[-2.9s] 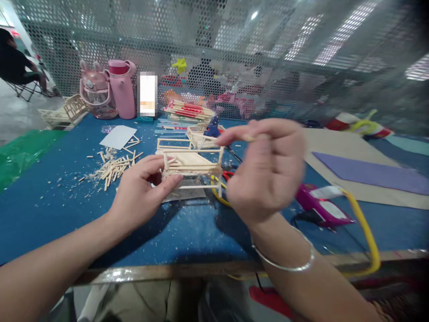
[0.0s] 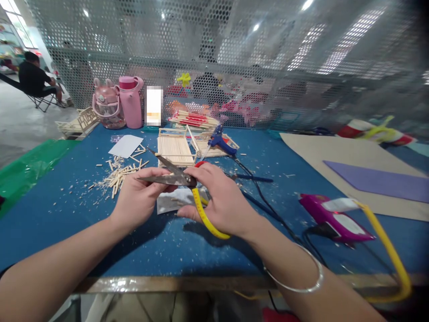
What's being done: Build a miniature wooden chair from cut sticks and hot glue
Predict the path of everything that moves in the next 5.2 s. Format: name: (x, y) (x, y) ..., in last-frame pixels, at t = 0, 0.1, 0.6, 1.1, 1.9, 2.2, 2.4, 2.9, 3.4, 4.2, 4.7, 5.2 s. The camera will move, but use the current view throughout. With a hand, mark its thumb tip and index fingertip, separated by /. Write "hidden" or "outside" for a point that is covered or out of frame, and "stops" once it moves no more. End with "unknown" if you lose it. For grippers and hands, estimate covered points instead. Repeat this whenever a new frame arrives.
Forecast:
yellow and red handled scissors: (192, 183) (192, 184) (193, 185) (193, 187) (211, 174) (214, 170) (210, 171) (212, 172) (212, 175) (209, 175) (211, 176) (213, 177)
short wooden stick piece: hidden hidden hidden hidden hidden hidden hidden (174, 173) (180, 180) (187, 188) (183, 190) (184, 192)
left hand: (174, 178)/(173, 178) (172, 180)/(172, 179) (173, 183)/(175, 183) (177, 184)/(175, 183) (149, 160)/(153, 162) (170, 170)/(171, 177) (182, 186)/(183, 190) (174, 167)/(174, 172) (183, 184)/(181, 183) (187, 189)/(191, 186) (183, 192)/(181, 163) (184, 194)/(187, 187)
right hand: (174, 216)/(182, 176) (174, 216)/(182, 175) (174, 215)/(181, 176) (175, 224)/(183, 178) (211, 191)/(194, 177) (210, 182)/(199, 172) (203, 186)/(196, 174) (194, 183)/(195, 172) (189, 183)/(192, 173) (184, 188)/(191, 172) (182, 189)/(192, 172) (185, 188)/(192, 171)

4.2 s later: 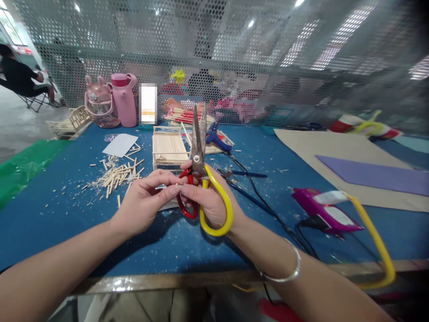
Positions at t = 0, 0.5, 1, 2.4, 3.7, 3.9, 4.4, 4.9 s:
yellow and red handled scissors: (199, 171) (201, 172) (202, 173) (185, 181) (186, 185) stops
left hand: (180, 186)/(184, 183) (177, 189)/(174, 160) (178, 191)/(180, 184) (168, 167)/(169, 171) (167, 174)/(169, 181) (165, 171)/(168, 177) (167, 173)/(167, 184) (165, 176)/(166, 188)
right hand: (177, 185)/(184, 169) (174, 186)/(185, 169) (178, 185)/(185, 168) (168, 207)/(174, 173) (166, 213)/(175, 183) (167, 213)/(173, 177) (166, 221)/(173, 177) (165, 222)/(173, 179)

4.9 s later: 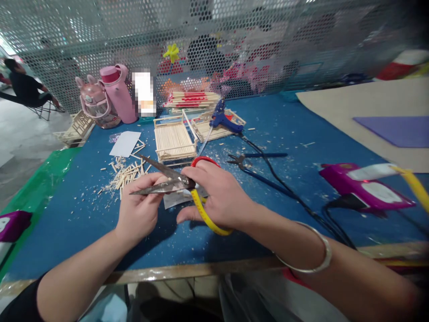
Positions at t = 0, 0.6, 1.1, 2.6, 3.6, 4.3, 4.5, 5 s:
yellow and red handled scissors: (191, 186) (191, 184) (203, 170) (194, 177) (191, 185) stops
short wooden stick piece: hidden hidden (182, 185) (169, 173) hidden hidden hidden hidden
left hand: (168, 179)/(171, 191) (170, 177)/(175, 183) (180, 185)/(186, 186) (170, 171)/(170, 174) (173, 179)/(169, 186) (170, 181)/(170, 189) (168, 182)/(169, 191) (168, 181)/(169, 185)
right hand: (173, 227)/(179, 179) (172, 215)/(180, 181) (179, 183)/(186, 169) (173, 204)/(179, 169) (174, 214)/(178, 174) (173, 215)/(180, 172) (174, 216)/(180, 173) (174, 208)/(183, 177)

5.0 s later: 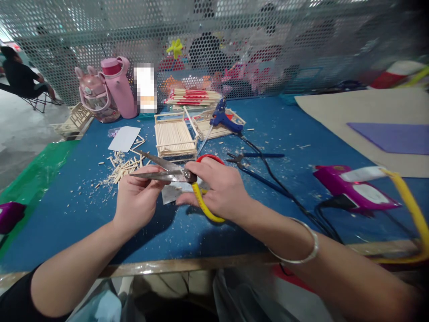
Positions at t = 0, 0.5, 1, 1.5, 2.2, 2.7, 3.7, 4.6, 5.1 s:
miniature wooden stick chair: (176, 136) (176, 136) (176, 136) (176, 136) (176, 136) (174, 139) (181, 159) stops
yellow and red handled scissors: (192, 179) (224, 157) (234, 183) (241, 195) stops
short wooden stick piece: hidden (154, 156) (169, 167) (169, 168) (183, 154) (183, 147) (176, 155) (169, 164) (165, 159)
left hand: (169, 175)/(169, 179) (155, 154)/(156, 156) (167, 167)/(172, 173) (166, 166)/(171, 174) (149, 155)/(148, 165) (168, 152)/(162, 133) (168, 159)/(172, 150) (171, 165)/(177, 163) (164, 155)/(174, 158)
right hand: (174, 202)/(183, 173) (220, 172)/(220, 152) (241, 189)/(244, 184) (170, 174)/(169, 172) (183, 156)/(182, 160) (185, 148)/(184, 152) (177, 155)/(178, 156) (173, 163)/(173, 167) (169, 174)/(171, 152)

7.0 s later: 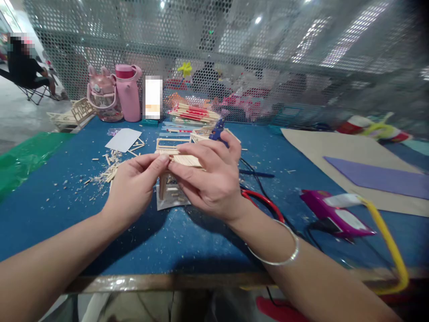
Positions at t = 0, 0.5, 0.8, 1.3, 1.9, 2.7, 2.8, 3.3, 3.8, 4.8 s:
short wooden stick piece: (170, 158) (168, 158) (169, 158) (171, 158) (179, 151) (167, 149) (172, 150) (161, 157) (162, 159) (166, 159)
left hand: (172, 156)/(177, 159) (173, 155)/(179, 165) (172, 159)/(177, 163) (176, 159)/(184, 163) (175, 164)/(175, 148) (169, 161)/(163, 159) (170, 159)/(159, 155) (172, 164)/(176, 163) (173, 162)/(176, 163) (171, 161)/(179, 165)
right hand: (174, 173)/(168, 165) (175, 169)/(168, 162) (175, 168)/(168, 161) (174, 157)/(170, 157) (183, 146)/(184, 154) (167, 145)/(169, 153) (173, 146)/(174, 154) (161, 150)/(173, 159) (162, 154)/(174, 160) (172, 155)/(169, 157)

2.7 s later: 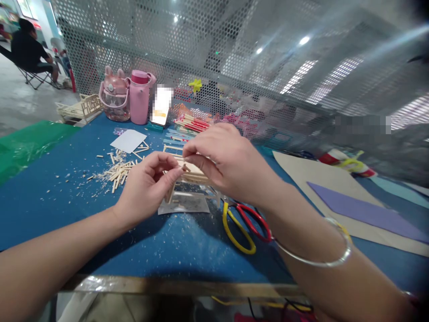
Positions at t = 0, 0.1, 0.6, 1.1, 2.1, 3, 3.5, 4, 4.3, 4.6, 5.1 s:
short wooden stick piece: (184, 158) (188, 159) (176, 165) (176, 166) (180, 167) (191, 172) (185, 174) (185, 174) hidden hidden hidden
left hand: (183, 169)/(177, 167) (184, 168)/(174, 163) (186, 172)/(189, 172) (187, 171)/(188, 171) (184, 169)/(190, 174) (187, 172)/(190, 176) (187, 171)/(190, 173) (187, 171)/(190, 172) (187, 169)/(190, 172) (189, 169)/(190, 173) (189, 168)/(187, 174)
right hand: (186, 155)/(184, 162) (190, 157)/(187, 163) (178, 158)/(186, 167) (177, 162)/(186, 169) (187, 164)/(182, 166) (199, 174)/(191, 170) (189, 181)/(186, 173) (188, 180)/(185, 172) (189, 180)/(193, 167) (188, 179)/(191, 168) (190, 179)/(196, 168)

